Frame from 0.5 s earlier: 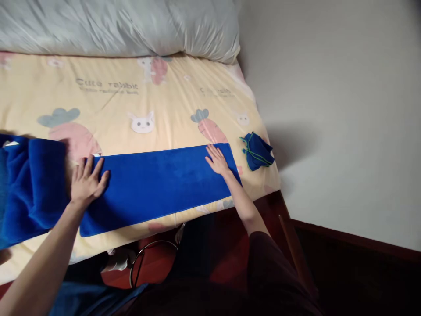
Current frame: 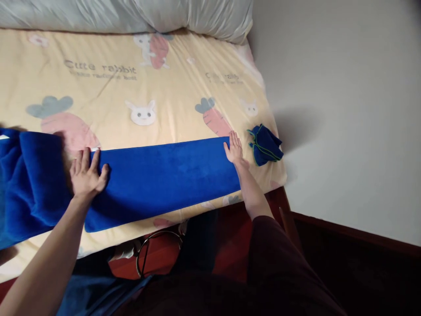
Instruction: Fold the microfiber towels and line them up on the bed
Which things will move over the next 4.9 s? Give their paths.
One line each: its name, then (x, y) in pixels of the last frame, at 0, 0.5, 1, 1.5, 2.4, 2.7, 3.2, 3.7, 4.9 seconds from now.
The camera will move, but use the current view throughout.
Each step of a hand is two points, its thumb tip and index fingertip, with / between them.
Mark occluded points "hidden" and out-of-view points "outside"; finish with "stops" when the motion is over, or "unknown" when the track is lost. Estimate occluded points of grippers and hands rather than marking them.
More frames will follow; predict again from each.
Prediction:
left hand: (108, 167)/(98, 150) (108, 168)/(97, 152) (111, 167)/(99, 152) (149, 181)/(144, 164) (117, 211)/(106, 195) (117, 210)/(106, 195) (114, 209)/(107, 192) (99, 158)/(81, 146) (112, 301)/(124, 285)
right hand: (225, 144)/(230, 133) (201, 161)/(207, 145) (184, 187)/(185, 171) (185, 188)/(185, 173) (226, 179)/(229, 167) (239, 179)/(243, 167) (236, 185)/(241, 173) (229, 189)/(233, 176) (180, 212)/(180, 214)

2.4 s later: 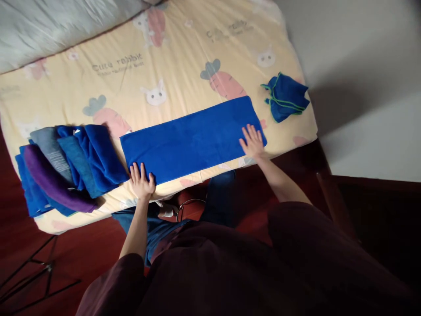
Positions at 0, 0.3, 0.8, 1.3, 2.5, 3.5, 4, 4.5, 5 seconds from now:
left hand: (152, 173)/(142, 163) (152, 173)/(142, 163) (149, 171)/(142, 161) (131, 137)/(118, 130) (162, 229)/(168, 223) (176, 131)/(179, 126) (187, 118)/(186, 115) (184, 114)/(184, 109) (179, 109)/(182, 106)
right hand: (239, 141)/(241, 128) (254, 139)/(257, 126) (249, 144)/(255, 132) (242, 149)/(246, 137) (198, 172)/(199, 173) (199, 168)/(197, 168) (201, 169)/(198, 169) (202, 171)/(198, 173) (207, 176)/(206, 177)

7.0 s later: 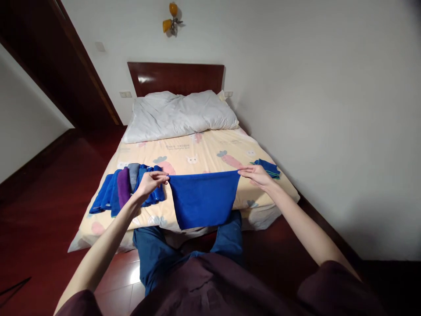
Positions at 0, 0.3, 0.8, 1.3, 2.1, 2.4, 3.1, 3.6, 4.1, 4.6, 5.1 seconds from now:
blue microfiber towel: (203, 199) (200, 174) (198, 178) (197, 188) (198, 190) (198, 193) (198, 193) (198, 194) (198, 194) (198, 195) (198, 187)
left hand: (171, 177)/(169, 174) (177, 151)/(173, 150) (176, 190)/(175, 187) (175, 207)/(173, 204) (176, 210)/(173, 205) (176, 213)/(173, 208) (178, 189)/(176, 189) (182, 173)/(181, 171) (181, 171)/(181, 171) (182, 173)/(182, 173) (190, 175)/(190, 169)
right hand: (237, 173)/(237, 170) (226, 152)/(229, 151) (221, 187)/(223, 187) (218, 204)/(222, 203) (221, 206)/(223, 204) (222, 211)/(224, 208) (211, 179)/(214, 178) (212, 174)/(212, 174) (216, 175)/(213, 173) (211, 174)/(212, 174) (200, 174)/(198, 169)

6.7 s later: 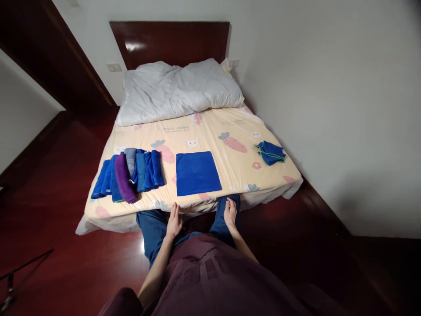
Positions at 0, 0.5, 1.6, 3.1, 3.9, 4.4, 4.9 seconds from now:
left hand: (183, 216)/(181, 203) (180, 205)/(179, 204) (180, 191)/(177, 196) (179, 199)/(183, 194) (177, 192)/(179, 192) (177, 189)/(179, 191) (178, 188)/(179, 189)
right hand: (227, 201)/(226, 197) (225, 194)/(226, 195) (218, 187)/(221, 188) (219, 191)/(215, 186) (216, 187)/(217, 187) (215, 187)/(218, 190) (216, 183)/(217, 186)

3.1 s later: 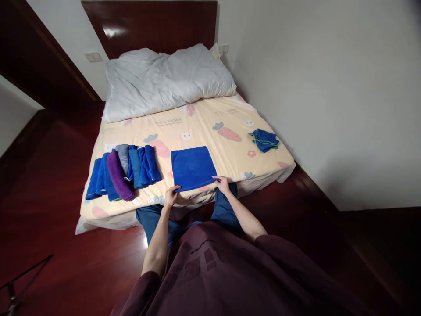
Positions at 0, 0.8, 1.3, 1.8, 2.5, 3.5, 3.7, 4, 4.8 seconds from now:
left hand: (177, 193)/(180, 188) (175, 186)/(176, 186) (174, 183)/(176, 185) (175, 182)/(176, 183) (174, 182)/(174, 186) (179, 190)/(179, 181) (177, 187)/(181, 180) (176, 190)/(181, 184) (173, 193)/(176, 187)
right hand: (216, 182)/(212, 178) (213, 178)/(214, 178) (212, 178)/(216, 181) (213, 174)/(214, 177) (214, 173)/(215, 176) (213, 182)/(207, 176) (212, 179)/(206, 176) (213, 181)/(207, 179) (217, 185)/(212, 181)

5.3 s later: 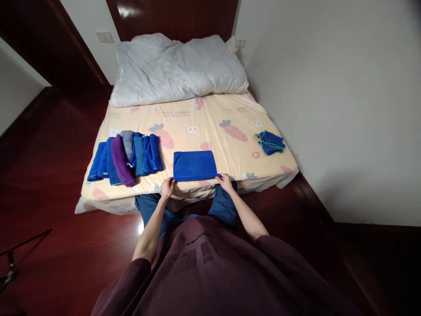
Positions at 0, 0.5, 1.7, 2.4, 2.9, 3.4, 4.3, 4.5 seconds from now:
left hand: (174, 180)/(175, 179) (174, 179)/(174, 181) (175, 177)/(175, 180) (176, 178)/(175, 181) (180, 183)/(182, 175) (178, 181)/(182, 172) (175, 189)/(181, 180) (175, 183)/(177, 177)
right hand: (216, 177)/(217, 179) (216, 176)/(220, 180) (215, 174)/(217, 178) (216, 174)/(218, 174) (215, 180)/(212, 173) (214, 178)/(210, 170) (217, 181)/(212, 176) (216, 176)/(214, 175)

